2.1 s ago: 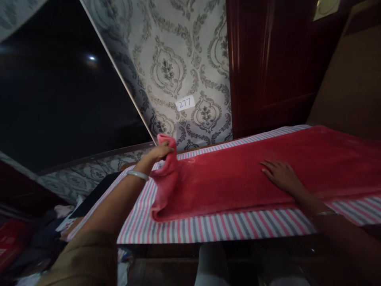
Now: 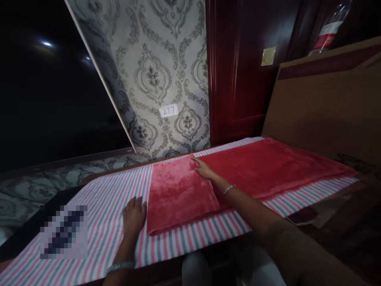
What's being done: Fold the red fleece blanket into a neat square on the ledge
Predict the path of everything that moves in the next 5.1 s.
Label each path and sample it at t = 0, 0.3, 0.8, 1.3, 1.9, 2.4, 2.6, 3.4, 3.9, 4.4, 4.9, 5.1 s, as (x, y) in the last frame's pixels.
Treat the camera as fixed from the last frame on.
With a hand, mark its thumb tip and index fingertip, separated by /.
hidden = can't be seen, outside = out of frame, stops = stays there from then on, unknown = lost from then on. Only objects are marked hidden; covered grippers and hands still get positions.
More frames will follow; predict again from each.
left hand: (143, 202)/(140, 198) (143, 203)/(140, 198) (144, 202)/(142, 197) (144, 202)/(141, 197) (144, 202)/(141, 197) (144, 201)/(141, 197) (144, 201)/(141, 197) (186, 183)/(182, 187) (196, 176)/(197, 177) (206, 188)/(200, 179) (211, 189)/(205, 177) (204, 183)/(203, 178)
right hand: (195, 171)/(191, 159) (197, 169)/(195, 165) (204, 189)/(202, 172) (203, 180)/(201, 180) (186, 188)/(183, 192) (215, 188)/(212, 190) (213, 191)/(209, 187) (200, 202)/(195, 189) (199, 206)/(196, 194) (214, 192)/(211, 198) (214, 194)/(217, 202) (210, 198)/(214, 201)

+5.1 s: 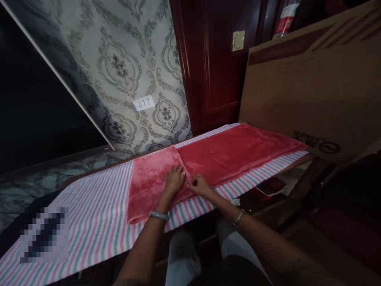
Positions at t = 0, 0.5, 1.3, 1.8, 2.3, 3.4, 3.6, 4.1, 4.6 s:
left hand: (182, 172)/(182, 168) (169, 151)/(171, 151) (171, 148)/(172, 151) (166, 152)/(164, 157) (148, 160)/(145, 166) (143, 197)/(134, 190) (141, 198)/(134, 191) (142, 201)/(130, 192) (139, 203)/(128, 193)
right hand: (188, 185)/(191, 187) (189, 188)/(186, 187) (192, 189)/(192, 189) (194, 191)/(191, 180) (194, 190)/(189, 181) (192, 187)/(190, 179) (192, 187)/(189, 179) (190, 186)/(186, 175) (177, 187)/(175, 171)

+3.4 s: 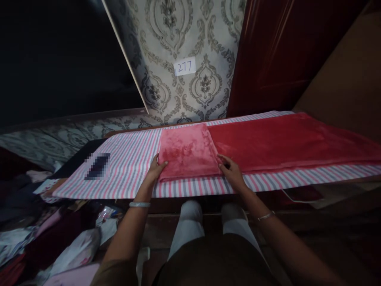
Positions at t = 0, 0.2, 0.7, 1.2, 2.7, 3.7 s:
red fleece blanket: (245, 146) (248, 147) (250, 147) (245, 145) (220, 139) (204, 152)
left hand: (169, 160)/(161, 152) (167, 160)/(160, 153) (168, 163)/(158, 152) (165, 163)/(156, 153) (163, 126)/(163, 118) (157, 143)/(155, 136)
right hand: (219, 164)/(216, 156) (218, 164)/(216, 155) (215, 163)/(213, 151) (203, 159)/(204, 145) (181, 153)/(177, 139) (158, 176)/(160, 161)

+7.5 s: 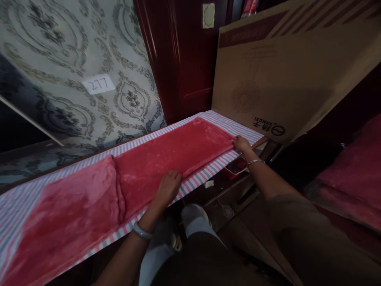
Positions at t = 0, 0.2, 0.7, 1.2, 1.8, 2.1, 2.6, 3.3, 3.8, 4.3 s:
red fleece blanket: (146, 171) (145, 172) (142, 169) (131, 175) (116, 191) (114, 195) (114, 192) (121, 184) (114, 188) (113, 191)
left hand: (178, 179)/(180, 179) (181, 179)/(183, 173) (166, 176)/(166, 165) (161, 180)/(160, 170) (134, 176)/(133, 169) (142, 163)/(134, 159) (132, 167)/(125, 156) (127, 155)/(119, 148) unknown
right hand: (231, 141)/(234, 139) (231, 141)/(234, 139) (231, 141)/(232, 140) (207, 123)/(207, 127) (155, 187)/(149, 180) (156, 182)/(145, 176) (144, 196)/(131, 195) (143, 201)/(137, 201) (189, 170)/(186, 160) (193, 170)/(189, 157)

